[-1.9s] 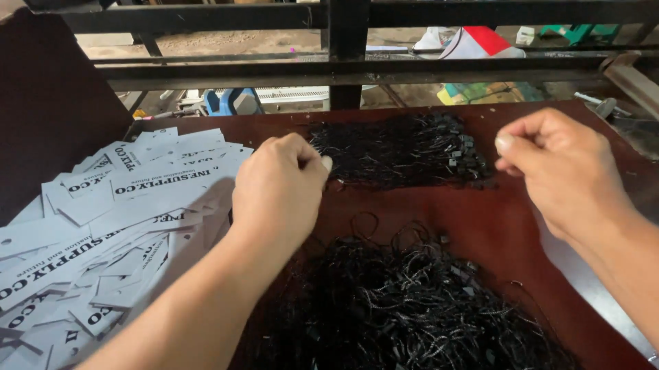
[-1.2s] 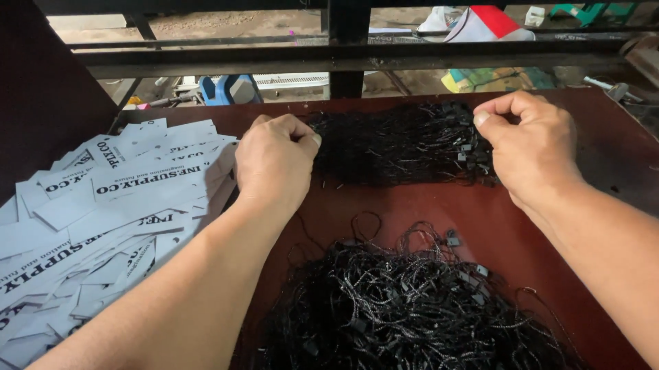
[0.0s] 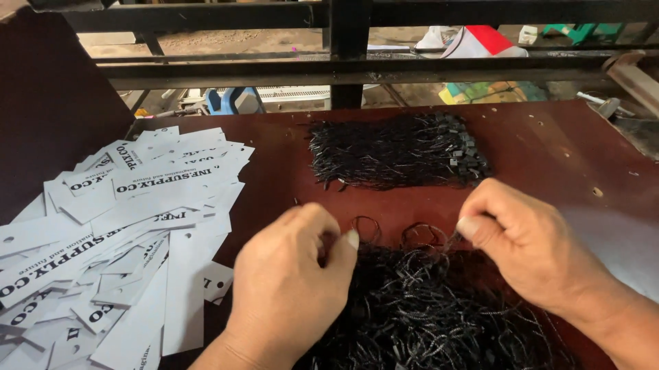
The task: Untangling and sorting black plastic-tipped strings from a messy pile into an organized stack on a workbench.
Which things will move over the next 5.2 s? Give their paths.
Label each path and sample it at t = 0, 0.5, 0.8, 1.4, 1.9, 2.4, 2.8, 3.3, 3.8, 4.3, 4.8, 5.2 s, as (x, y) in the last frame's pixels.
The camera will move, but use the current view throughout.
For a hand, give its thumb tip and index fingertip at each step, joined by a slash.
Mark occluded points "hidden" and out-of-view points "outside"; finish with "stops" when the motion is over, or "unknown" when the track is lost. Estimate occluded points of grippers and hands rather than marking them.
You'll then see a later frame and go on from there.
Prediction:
black plastic-tipped string: (449, 245) (468, 189) (465, 188) (403, 149) (393, 137) hidden hidden hidden hidden hidden hidden hidden
black plastic-tipped string: hidden hidden hidden hidden hidden hidden hidden (473, 232) (473, 232) (462, 254) (495, 227) (474, 231)
left hand: (356, 238)/(332, 249) (429, 224)/(435, 240) (410, 211)/(406, 225) (318, 152)/(310, 167) (311, 144)/(316, 152) (357, 210)/(339, 232) (361, 245)/(349, 257) (360, 244)/(351, 250) (338, 237)/(340, 244) (338, 239)/(346, 240) (351, 226)/(349, 221) (454, 240)/(429, 195)
right hand: (464, 220)/(472, 233) (503, 162)/(500, 147) (511, 171)/(514, 165) (488, 141)/(487, 143) (472, 128)/(468, 127) (454, 222)/(444, 213) (446, 241)/(445, 242) (472, 218)/(465, 220) (489, 207)/(478, 208) (472, 266)/(472, 261) (515, 201)/(500, 204) (485, 197)/(479, 210)

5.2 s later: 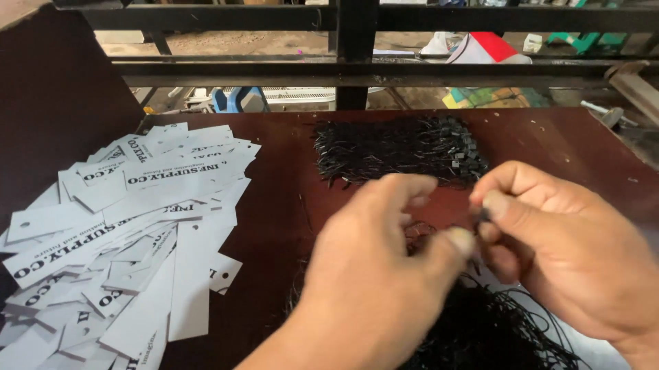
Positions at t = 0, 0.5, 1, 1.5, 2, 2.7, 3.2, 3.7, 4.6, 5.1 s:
black plastic-tipped string: (476, 228) (455, 191) (439, 217) (416, 228) (418, 245) (487, 231) (479, 227) (484, 222) (477, 207) (484, 175)
left hand: (456, 234)/(433, 193) (414, 195)/(419, 189) (404, 226)/(434, 223) (381, 253)/(401, 251) (377, 244)/(398, 244) (370, 239)/(391, 239) (373, 241)/(394, 245) (373, 241)/(394, 245) (476, 218)/(460, 194) (429, 196)/(419, 210)
right hand: (486, 197)/(480, 210) (509, 199)/(489, 197) (462, 216)/(441, 203) (444, 224)/(439, 231) (434, 264)/(426, 255) (498, 219)/(479, 217) (498, 215)/(484, 226) (505, 206)/(491, 204) (498, 188)/(483, 184) (541, 159)/(533, 161)

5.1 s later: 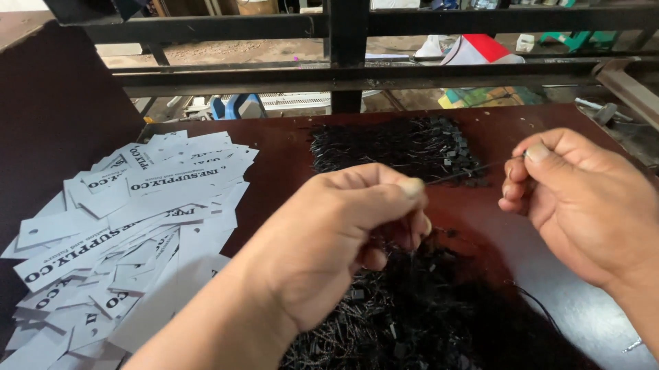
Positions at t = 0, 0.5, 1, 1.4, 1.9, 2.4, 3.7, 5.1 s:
black plastic-tipped string: (472, 171) (410, 178) (401, 163) (392, 141) (391, 145) hidden hidden hidden
left hand: (417, 190)/(408, 204) (313, 173)/(313, 191) (306, 158)/(296, 184) (305, 142)/(306, 156) (315, 148)/(314, 163) (313, 169)/(317, 174) (354, 187)/(361, 209) (313, 170)/(316, 167)
right hand: (527, 154)/(520, 156) (505, 175)/(501, 174) (502, 158)/(499, 154) (469, 138)/(470, 141) (466, 141)/(461, 139) (479, 165)/(472, 163) (504, 171)/(495, 170) (486, 170)/(479, 162)

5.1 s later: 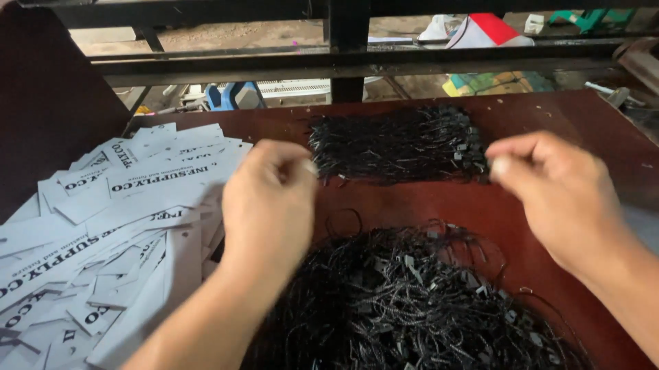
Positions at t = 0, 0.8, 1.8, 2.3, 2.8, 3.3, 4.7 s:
black plastic-tipped string: hidden (452, 264) (486, 237) (491, 251) (467, 218) (443, 219) (404, 146)
left hand: (307, 171)/(312, 166) (361, 244)/(351, 243) (355, 230)/(353, 238) (490, 257)/(454, 217) (440, 222)/(422, 182) (438, 219)/(442, 251) (307, 154)/(313, 172)
right hand: (499, 168)/(491, 158) (466, 262)/(461, 262) (504, 219)/(491, 212) (470, 222)/(474, 219) (482, 207)/(471, 200) (488, 212)/(463, 173) (497, 134)/(500, 136)

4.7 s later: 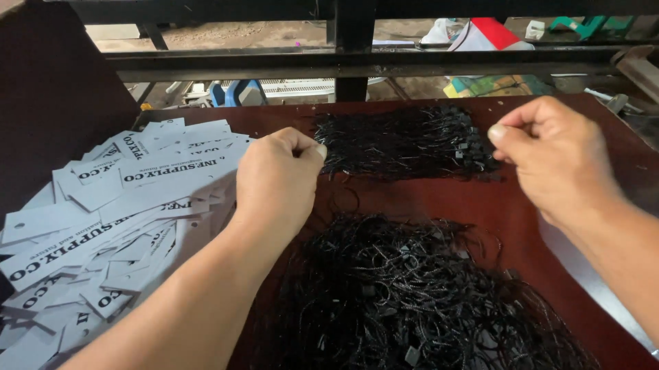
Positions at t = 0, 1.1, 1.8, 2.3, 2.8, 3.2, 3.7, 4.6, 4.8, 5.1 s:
black plastic-tipped string: hidden (450, 241) (463, 234) (464, 231) (468, 213) (462, 216) (487, 249) (419, 165) (412, 162) (407, 165)
left hand: (314, 148)/(319, 165) (399, 253)/(375, 238) (390, 247)/(373, 239) (388, 245)/(374, 240) (475, 234)/(477, 226) (411, 226)/(414, 250) (512, 262)/(485, 182) (332, 172)/(324, 190) (328, 163)/(325, 180) (325, 166)/(322, 182)
right hand: (498, 131)/(501, 134) (460, 246)/(460, 249) (481, 227)/(472, 226) (485, 213)/(465, 216) (478, 185)/(473, 203) (522, 192)/(512, 194) (478, 230)/(478, 235) (512, 155)/(503, 157) (500, 154)/(493, 153) (490, 156)/(484, 152)

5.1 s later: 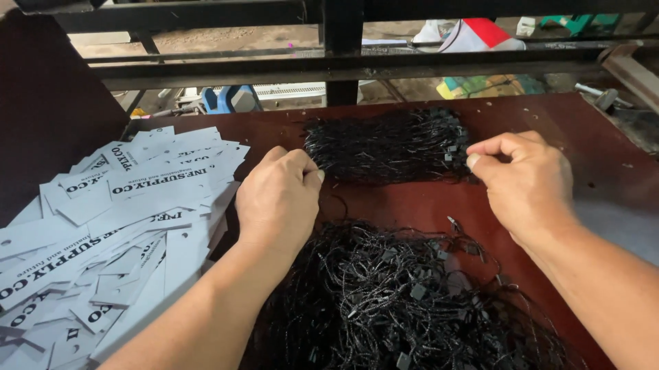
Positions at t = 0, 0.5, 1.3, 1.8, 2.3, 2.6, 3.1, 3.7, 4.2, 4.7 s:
black plastic-tipped string: hidden hidden hidden hidden hidden (427, 247) (427, 234) (394, 241) (421, 231) (418, 207)
left hand: (313, 171)/(311, 187) (297, 170)/(304, 173) (332, 261)/(322, 258) (334, 249)/(321, 229) (360, 269)/(345, 236) (358, 239)/(337, 258) (364, 228)/(351, 242) (389, 258)/(391, 233) (386, 260)/(384, 191) (339, 221)/(324, 255)
right hand: (477, 157)/(471, 153) (504, 154)/(494, 143) (464, 230)/(471, 244) (462, 246)/(450, 225) (443, 254)/(420, 230) (442, 244)/(451, 254) (457, 236)/(460, 234) (398, 260)/(404, 256) (453, 235)/(434, 222) (499, 194)/(494, 192)

